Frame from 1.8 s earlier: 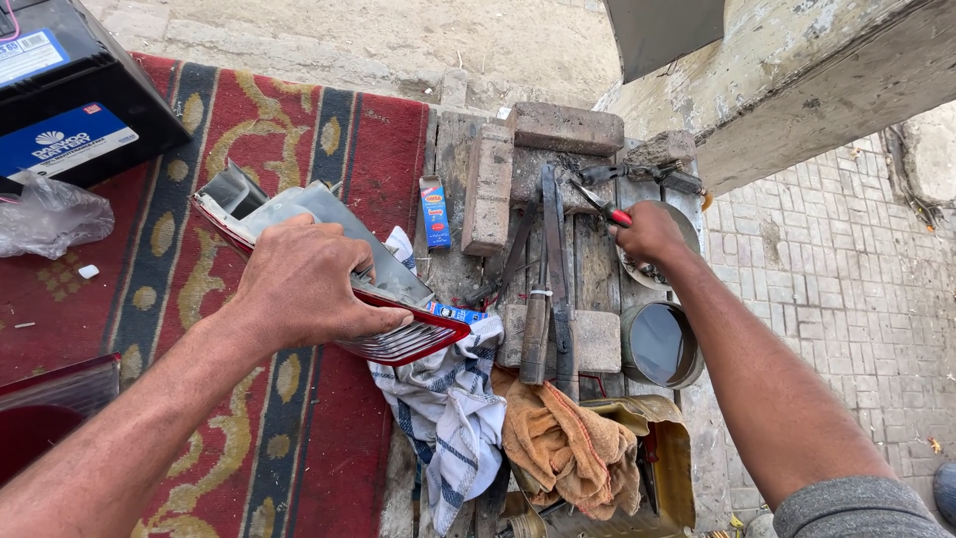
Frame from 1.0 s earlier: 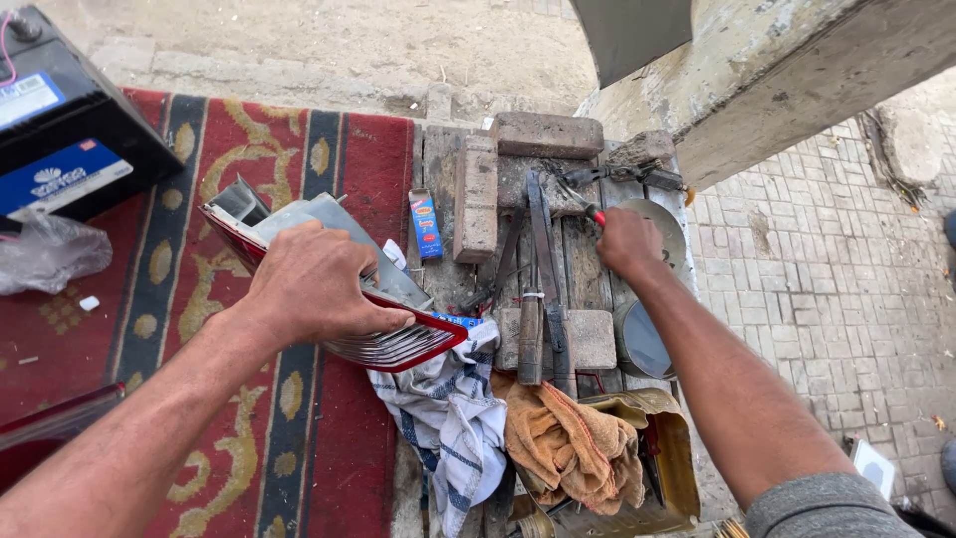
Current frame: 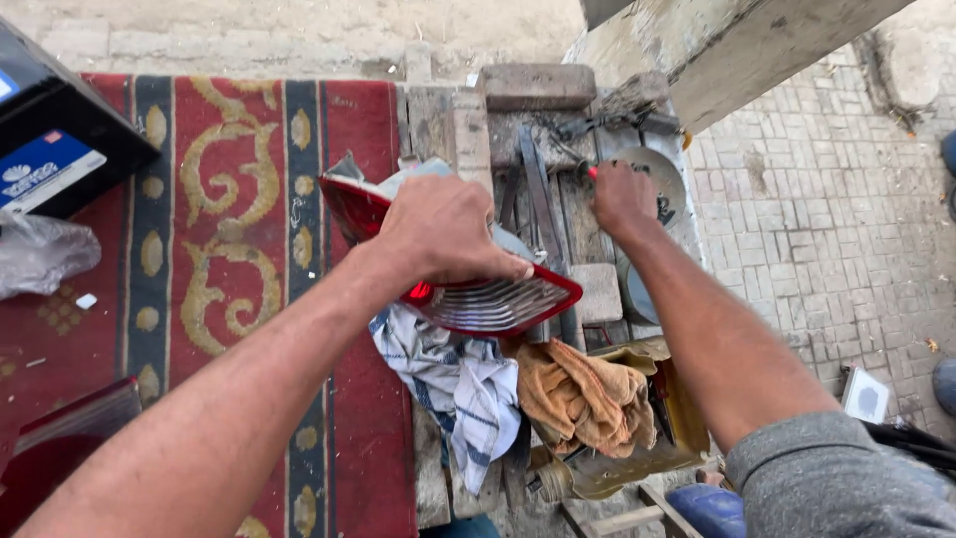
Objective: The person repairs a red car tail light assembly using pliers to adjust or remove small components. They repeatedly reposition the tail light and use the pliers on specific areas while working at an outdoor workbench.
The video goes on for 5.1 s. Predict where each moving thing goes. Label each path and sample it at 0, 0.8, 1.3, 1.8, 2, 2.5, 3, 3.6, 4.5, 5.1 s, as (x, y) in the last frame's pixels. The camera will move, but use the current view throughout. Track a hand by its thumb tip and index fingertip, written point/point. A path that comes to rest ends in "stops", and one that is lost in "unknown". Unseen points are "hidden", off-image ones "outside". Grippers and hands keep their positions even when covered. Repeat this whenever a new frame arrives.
red car tail light assembly: (448, 257) (452, 263) (453, 261) (455, 257) (454, 256) (453, 255) (453, 258) (457, 257) (440, 266) (414, 293)
red-handled pliers: (587, 169) (586, 165) (586, 169) (588, 172) (588, 172) (588, 171) (588, 169) (588, 173) (573, 287) (551, 345)
left hand: (526, 271)/(474, 245) (524, 271)/(476, 253) (525, 273)/(475, 255) (529, 273)/(477, 253) (528, 272)/(474, 250) (524, 274)/(468, 252) (524, 274)/(470, 251) (524, 268)/(476, 245) (487, 305)/(447, 268) (453, 336)/(420, 300)
right hand: (599, 205)/(605, 192) (599, 193)/(603, 177) (597, 194)/(602, 182) (600, 197)/(605, 183) (602, 195)/(605, 182) (603, 195)/(607, 180) (605, 196)/(608, 179) (605, 201)/(607, 182) (582, 310)/(564, 276) (561, 363)/(541, 332)

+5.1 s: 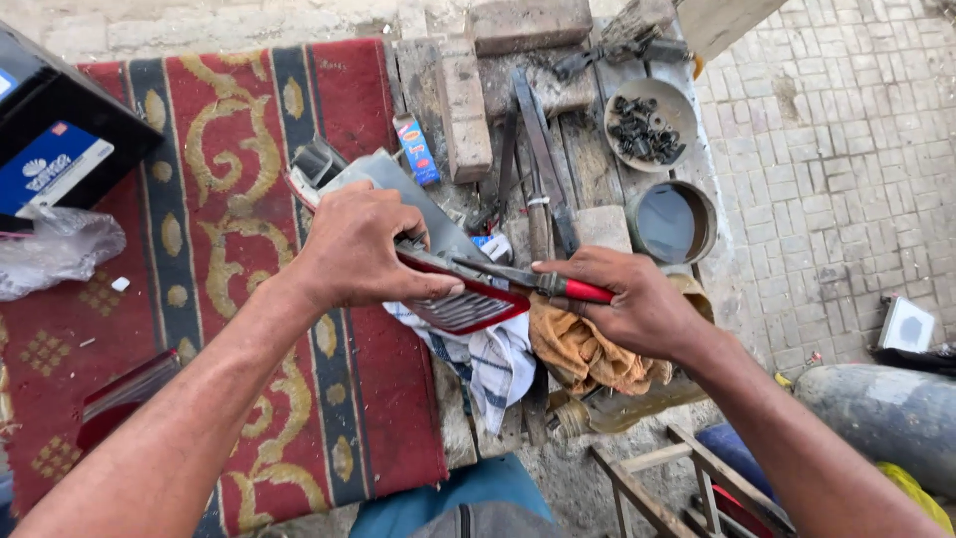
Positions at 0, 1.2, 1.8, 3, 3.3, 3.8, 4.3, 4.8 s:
right hand: (560, 299)/(538, 271) (554, 310)/(524, 286) (553, 312)/(524, 287) (554, 303)/(525, 272) (555, 305)/(523, 277) (555, 300)/(528, 272) (555, 303)/(529, 272) (568, 295)/(536, 265)

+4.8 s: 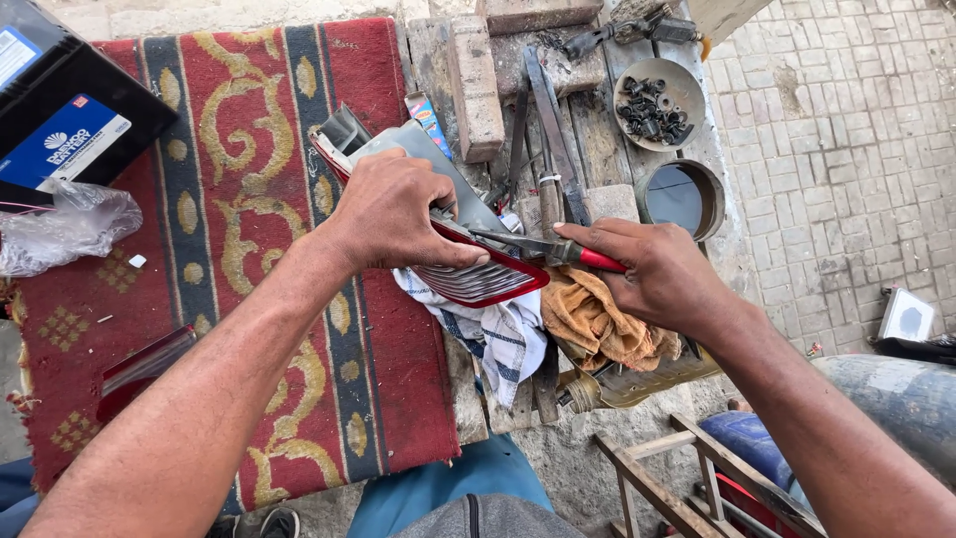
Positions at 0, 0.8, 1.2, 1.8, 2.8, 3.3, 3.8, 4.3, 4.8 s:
right hand: (587, 259)/(557, 230) (585, 269)/(555, 235) (594, 265)/(563, 232) (595, 269)/(564, 235) (585, 273)/(556, 238) (572, 281)/(552, 242) stops

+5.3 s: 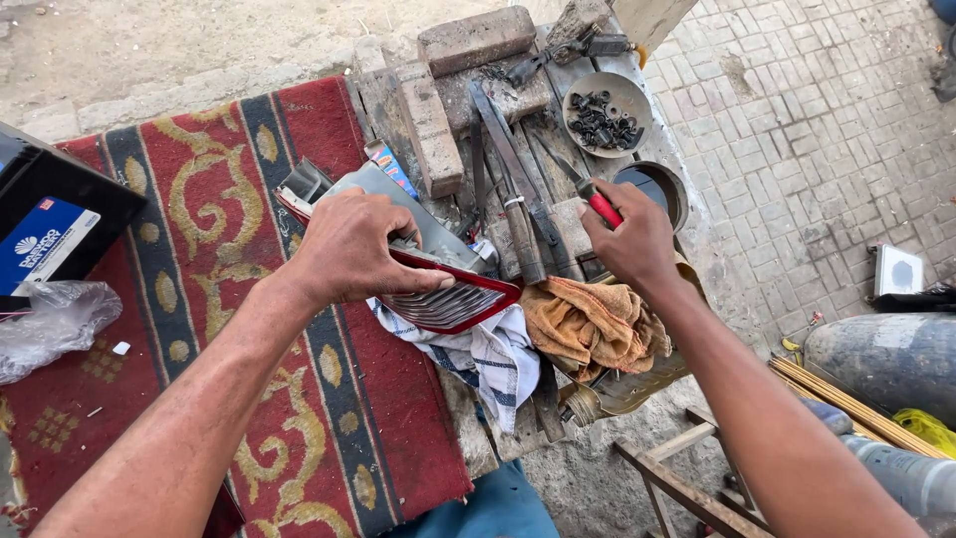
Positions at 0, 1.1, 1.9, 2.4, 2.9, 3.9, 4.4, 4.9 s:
red-handled pliers: (589, 191) (562, 222) stops
left hand: (441, 274)/(412, 249) (455, 284)/(425, 258) (447, 291)/(422, 257) (452, 288)/(427, 255) (458, 286)/(429, 253) (464, 273)/(434, 245) (470, 274)/(443, 244) (471, 264)/(439, 235)
right hand: (580, 214)/(583, 188) (612, 213)/(631, 234) (596, 195)/(622, 171) (520, 248)/(491, 241) (492, 271)/(449, 276) (470, 261)/(474, 250) (473, 266)/(471, 253) (503, 249)/(462, 251)

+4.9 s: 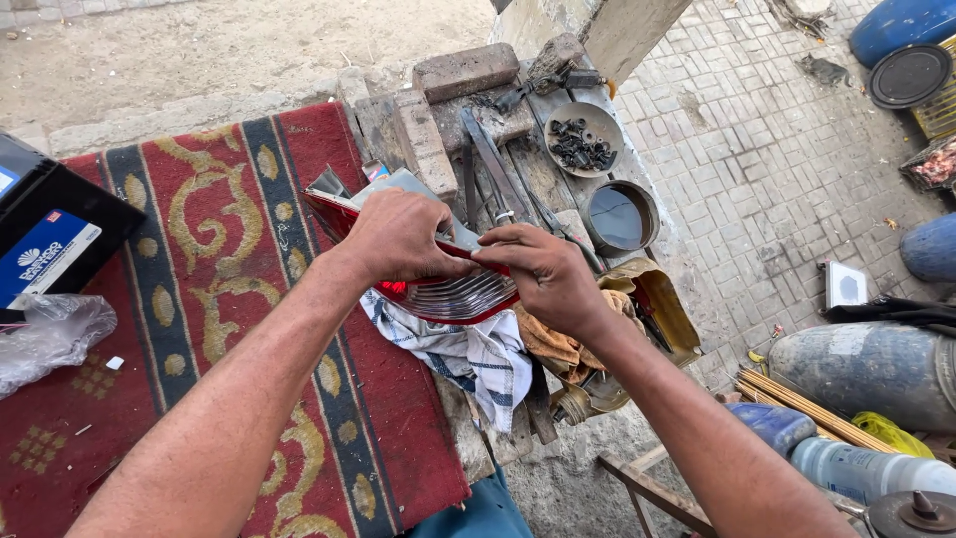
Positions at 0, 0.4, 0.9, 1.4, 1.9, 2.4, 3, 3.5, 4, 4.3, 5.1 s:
red car tail light assembly: (418, 251) (421, 250) (424, 248) (434, 240) (450, 221) (449, 229) (425, 227) (404, 249) (407, 297) (388, 299) (332, 346)
left hand: (475, 268)/(444, 243) (477, 266)/(444, 243) (481, 264)/(447, 241) (486, 256)/(452, 235) (507, 230)/(467, 218) (503, 228)/(463, 217) (478, 218)/(439, 220) (326, 140)/(351, 196) (314, 233)/(350, 270) (282, 258)/(328, 273) (238, 356)/(273, 343)
right hand: (507, 252)/(471, 254) (517, 250)/(484, 241) (498, 258)/(481, 241) (505, 252)/(483, 227) (528, 225)/(516, 198) (517, 227)/(505, 204) (536, 238)/(544, 193) (481, 318)/(494, 228) (471, 338)/(478, 261) (448, 340)/(448, 251) (382, 374)/(359, 291)

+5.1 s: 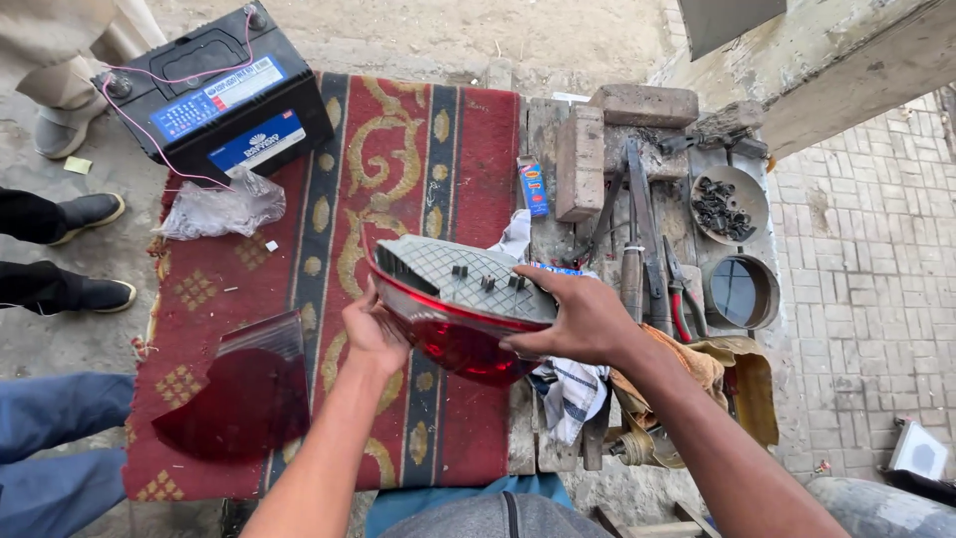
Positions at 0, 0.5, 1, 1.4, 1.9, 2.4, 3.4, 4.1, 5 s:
red car tail light assembly: (460, 303) (483, 279) (493, 258) (477, 258) (487, 258) (517, 237) (546, 200) (556, 282) (571, 260)
left hand: (372, 280)/(401, 281) (402, 216)/(432, 235) (430, 176)/(447, 198) (588, 217)/(560, 201) (611, 271)/(600, 259) (643, 252)/(635, 233) (516, 143)/(501, 128) (602, 268)/(600, 224) (562, 196)/(522, 170)
right hand: (512, 346)/(514, 267) (544, 303)/(554, 239) (547, 290)/(578, 236) (595, 253)/(594, 236) (566, 307)/(564, 282) (593, 281)/(590, 234) (624, 262)/(617, 245) (604, 278)/(605, 214) (637, 237)/(631, 238)

